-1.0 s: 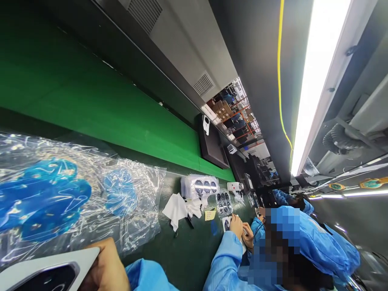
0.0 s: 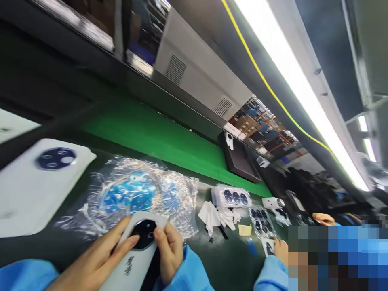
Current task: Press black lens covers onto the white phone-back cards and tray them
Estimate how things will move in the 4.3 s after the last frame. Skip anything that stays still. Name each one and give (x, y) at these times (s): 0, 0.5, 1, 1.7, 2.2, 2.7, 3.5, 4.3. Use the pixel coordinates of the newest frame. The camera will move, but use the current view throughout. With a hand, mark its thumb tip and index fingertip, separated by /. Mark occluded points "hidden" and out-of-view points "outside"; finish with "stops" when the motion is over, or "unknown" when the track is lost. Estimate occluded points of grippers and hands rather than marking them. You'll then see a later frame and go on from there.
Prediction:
white phone-back card with black lens cover: (129, 265) (126, 286) (130, 285) (131, 277) (131, 272) (131, 272) (131, 271) (128, 274)
left hand: (135, 232)/(136, 214) (148, 227)/(137, 234) (148, 224)/(138, 236) (148, 225)/(141, 231) (144, 221)/(135, 228) (142, 220)/(137, 226) (141, 219)/(141, 208) (145, 226)/(143, 210)
right hand: (156, 226)/(140, 227) (155, 227)/(150, 234) (165, 220)/(153, 228) (166, 219)/(159, 231) (163, 222)/(160, 231) stops

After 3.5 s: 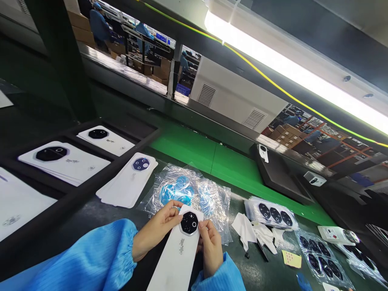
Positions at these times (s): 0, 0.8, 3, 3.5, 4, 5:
white phone-back card with black lens cover: (180, 252) (179, 252) (110, 137) (112, 140) (107, 140) (107, 140)
left hand: (187, 211)/(185, 206) (189, 217)/(186, 207) (105, 133)/(96, 126) (111, 140)/(106, 134) (141, 180)/(136, 160) (152, 183)/(151, 169)

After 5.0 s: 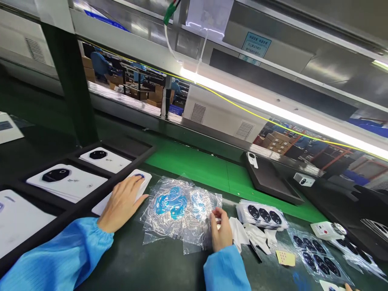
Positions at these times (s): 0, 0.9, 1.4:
bunch of clear plastic films with blue pieces: (182, 210) (180, 209) (191, 209)

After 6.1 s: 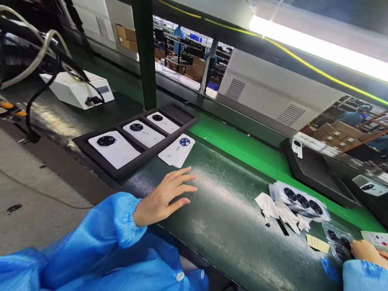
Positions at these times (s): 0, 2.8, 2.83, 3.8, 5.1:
clear sheet of black lens covers: hidden hidden hidden (301, 163) (215, 168)

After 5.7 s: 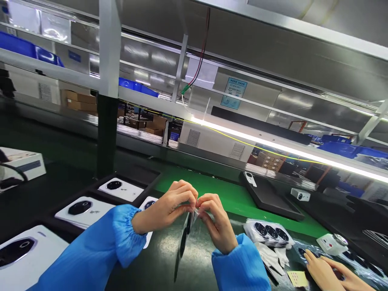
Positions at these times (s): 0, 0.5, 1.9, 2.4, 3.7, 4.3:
clear sheet of black lens covers: (184, 239) (187, 226) (198, 239) stops
left hand: (193, 201)/(190, 212) (195, 203)/(195, 200) (192, 204)/(193, 208) (197, 207)/(193, 209) (198, 211)/(195, 214) (194, 209)/(193, 209)
right hand: (199, 210)/(196, 216) (186, 217)/(192, 217) (212, 214)/(211, 211) (198, 205)/(197, 211) (194, 208)/(195, 214) (196, 215)/(197, 218)

